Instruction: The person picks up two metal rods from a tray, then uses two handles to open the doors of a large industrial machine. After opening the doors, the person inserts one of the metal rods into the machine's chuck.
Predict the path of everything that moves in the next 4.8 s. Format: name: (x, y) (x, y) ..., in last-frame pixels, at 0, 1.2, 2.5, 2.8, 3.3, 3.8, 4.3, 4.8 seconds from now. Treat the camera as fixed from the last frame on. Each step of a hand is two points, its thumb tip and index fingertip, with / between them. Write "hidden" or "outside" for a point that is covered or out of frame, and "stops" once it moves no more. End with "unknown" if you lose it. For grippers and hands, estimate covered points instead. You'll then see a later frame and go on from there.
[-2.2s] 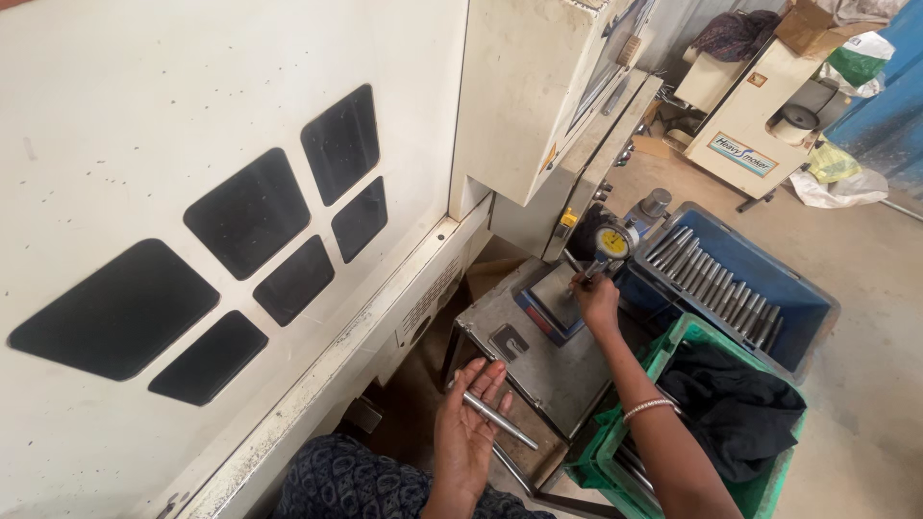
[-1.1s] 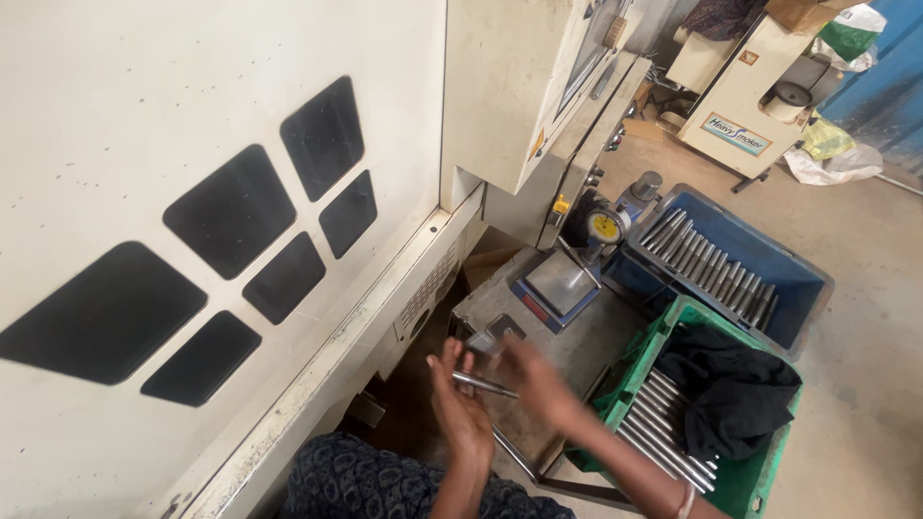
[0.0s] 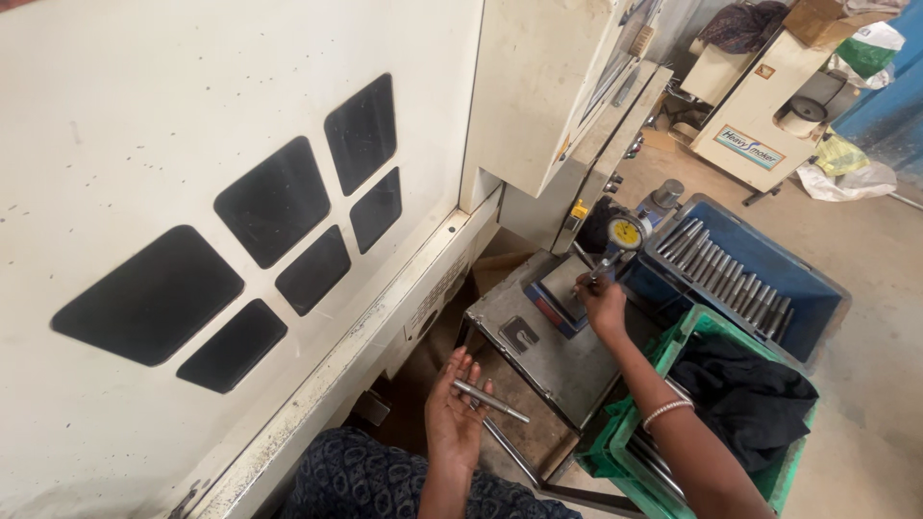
machined steel rod: (490, 401) (482, 388) (563, 305) (557, 307) (557, 310) (552, 306) (521, 318) (519, 334)
machined steel rod: (596, 274) (556, 326) (576, 306) (570, 308) (569, 309) (566, 301) (538, 315) (533, 325)
dark U-shaped snap gauge: (519, 334) (519, 334) hidden (524, 329) (526, 327) (511, 315) (508, 325) (505, 334)
left hand: (449, 365)/(460, 351) (460, 366)/(424, 341) (519, 340)/(505, 323) (522, 342)/(509, 324) (520, 336)/(513, 310) (494, 305)/(497, 306) (500, 303)/(511, 321) (505, 300)/(513, 324)
right hand: (579, 287)/(582, 281) (558, 313)/(553, 325) (569, 305)/(563, 303) (562, 308)/(556, 306) (559, 308)/(556, 310) (559, 307)/(554, 312) (532, 328)/(530, 320) (530, 338)/(523, 340)

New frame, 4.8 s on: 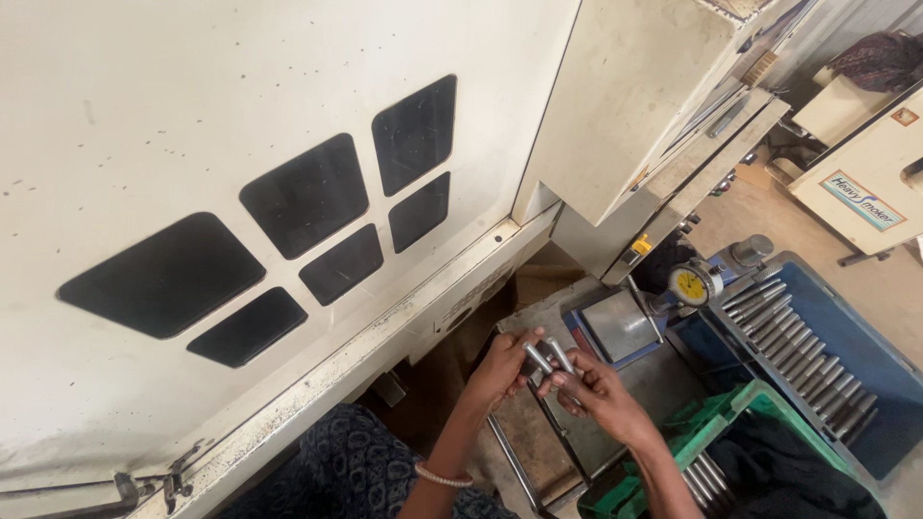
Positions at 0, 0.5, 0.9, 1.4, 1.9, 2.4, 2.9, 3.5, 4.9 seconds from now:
machined steel rod: (547, 368) (551, 361) (579, 354) (544, 356) (546, 372) (547, 359) (624, 338) (605, 334) (499, 353)
machined steel rod: (564, 362) (570, 370) (586, 344) (557, 348) (565, 357) (569, 356) (636, 338) (619, 334) (542, 352)
dark U-shaped snap gauge: (532, 365) (542, 356) (519, 355) (530, 359) (531, 366) (546, 356) (542, 341) stops
silver flat gauge plate: (562, 384) (562, 384) (562, 384) (562, 384) (562, 384) (562, 384) (562, 384) (562, 384) (490, 364)
left hand: (539, 328)/(542, 354) (544, 328)/(544, 352) (512, 336)/(520, 351) (529, 332)/(537, 351) (533, 332)/(540, 351) (541, 328)/(542, 350) (544, 344)/(537, 341) (553, 375)/(519, 343) (476, 337)/(494, 354)
right hand: (558, 376)/(550, 374) (539, 373)/(537, 369) (591, 348)/(583, 354) (555, 370)/(553, 351) (542, 373)/(550, 366) (537, 370)/(540, 367) (607, 326)/(609, 340) (587, 326)/(594, 341) (521, 373)/(523, 355)

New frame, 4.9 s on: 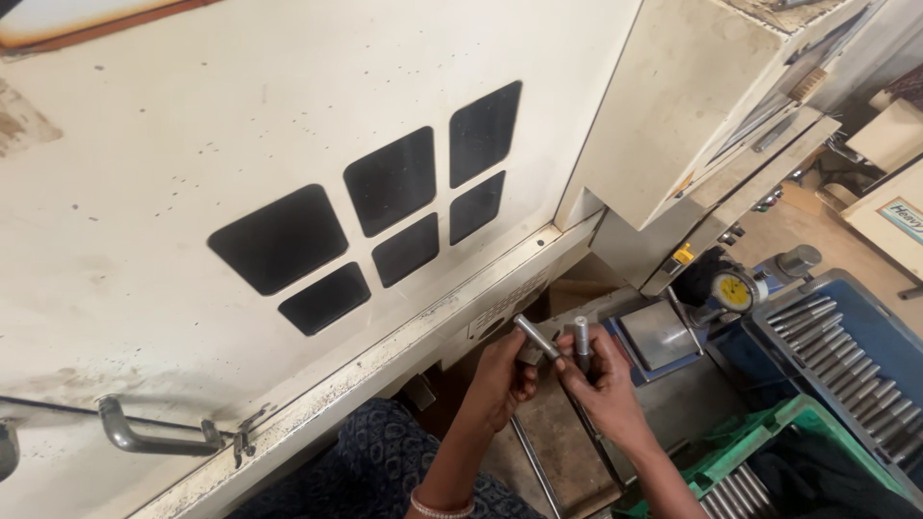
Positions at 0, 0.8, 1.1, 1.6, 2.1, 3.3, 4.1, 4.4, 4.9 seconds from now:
machined steel rod: (541, 342) (546, 359) (585, 363) (545, 395) (542, 398) (536, 403) (545, 389) (562, 393) (584, 383)
machined steel rod: (583, 343) (575, 370) (609, 369) (546, 354) (552, 354) (547, 360) (587, 358) (611, 359) (616, 344)
silver flat gauge plate: (531, 353) (540, 371) (537, 359) (526, 341) (536, 353) (552, 355) (553, 367) (582, 361) (601, 372)
left hand: (518, 327)/(534, 345) (532, 331)/(540, 362) (525, 331)/(537, 357) (505, 335)/(531, 338) (521, 341)/(552, 347) (535, 336)/(557, 358) (531, 340)/(548, 357) (560, 346)/(572, 358) (587, 382)/(592, 384)
right hand: (561, 362)/(564, 345) (556, 384)/(551, 374) (561, 373)/(565, 377) (545, 364)/(547, 354) (568, 383)/(552, 339) (573, 379)/(569, 379) (569, 360)/(567, 372) (608, 340)/(595, 351) (607, 346)/(603, 358)

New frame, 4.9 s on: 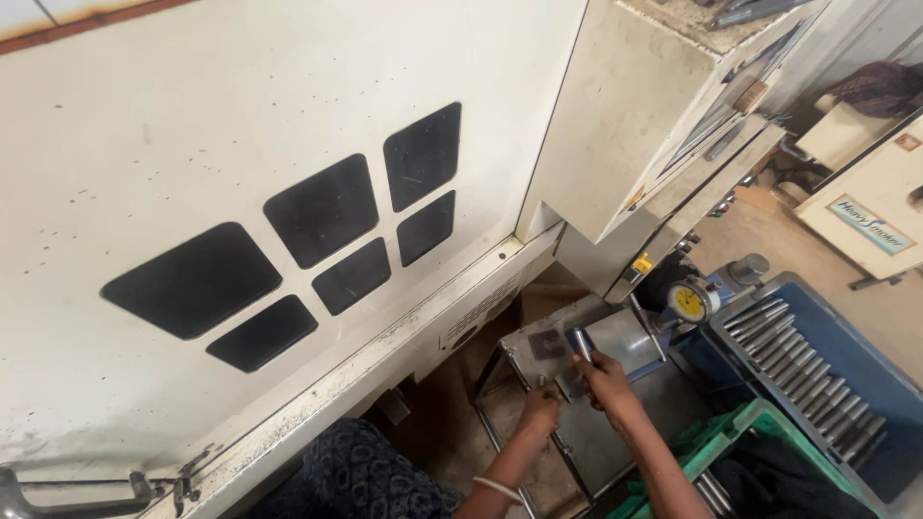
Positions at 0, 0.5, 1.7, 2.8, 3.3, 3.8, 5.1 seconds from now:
machined steel rod: (586, 353) (558, 370) hidden hidden hidden hidden hidden
pair of steel rod blanks: hidden hidden hidden (716, 484) (714, 495) (610, 461) outside
left hand: (560, 392)/(566, 392) (520, 350)/(544, 355) (672, 417)/(673, 414) (679, 493)/(686, 471) (674, 493)/(672, 468) (641, 496)/(592, 391) outside/(148, 510)
right hand: (576, 357)/(573, 368) (544, 375)/(560, 366) (795, 368)/(795, 375) outside/(697, 489) (706, 501)/(726, 491) (644, 408)/(647, 410) outside

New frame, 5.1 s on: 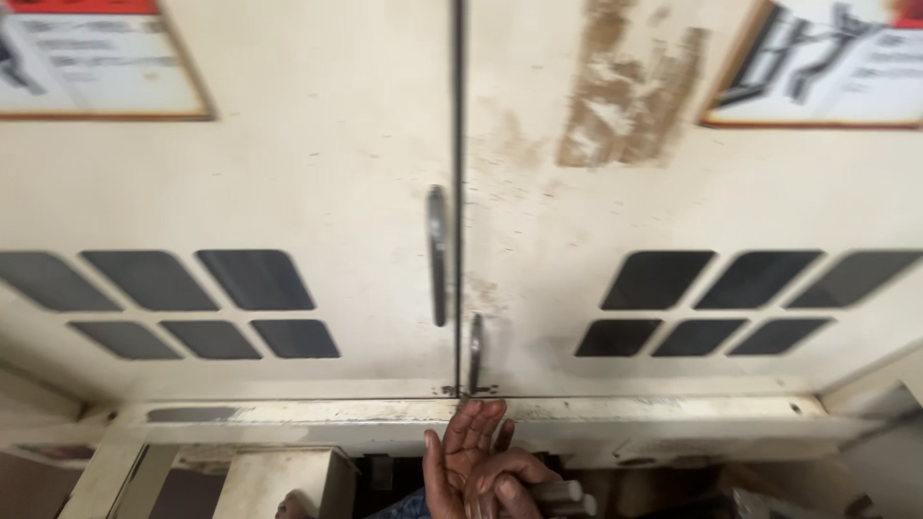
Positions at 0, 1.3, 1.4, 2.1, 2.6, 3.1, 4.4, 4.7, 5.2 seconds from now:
pair of steel rod blanks: (565, 497) (479, 395) stops
left hand: (425, 436)/(478, 403) (429, 301)/(437, 321) (423, 301)/(434, 320) (428, 303)/(441, 317) (429, 302)/(440, 314) (433, 303)/(446, 316) stops
right hand: (508, 465)/(489, 479) (451, 383)/(447, 384) (450, 384)/(445, 386) (450, 384)/(444, 386) (450, 383)/(445, 385) (451, 384)/(445, 383) (452, 384)/(446, 379) (453, 384)/(447, 376) (450, 386)/(447, 364)

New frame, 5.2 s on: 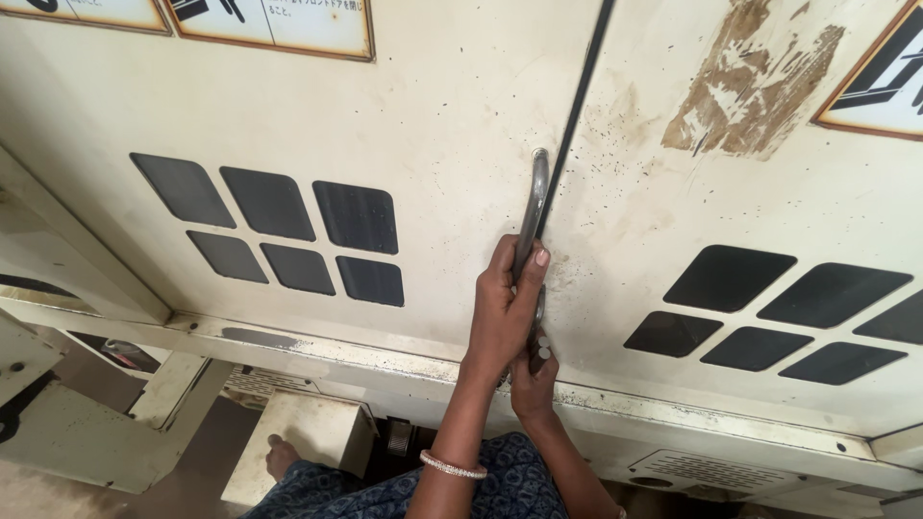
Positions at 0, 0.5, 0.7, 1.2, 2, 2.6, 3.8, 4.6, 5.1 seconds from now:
left hand: (543, 251)/(545, 261) (511, 256)/(544, 261) (517, 248)/(544, 263) (546, 251)/(545, 265) (503, 247)/(541, 273) (522, 260)/(538, 266) (542, 247)/(541, 271) stops

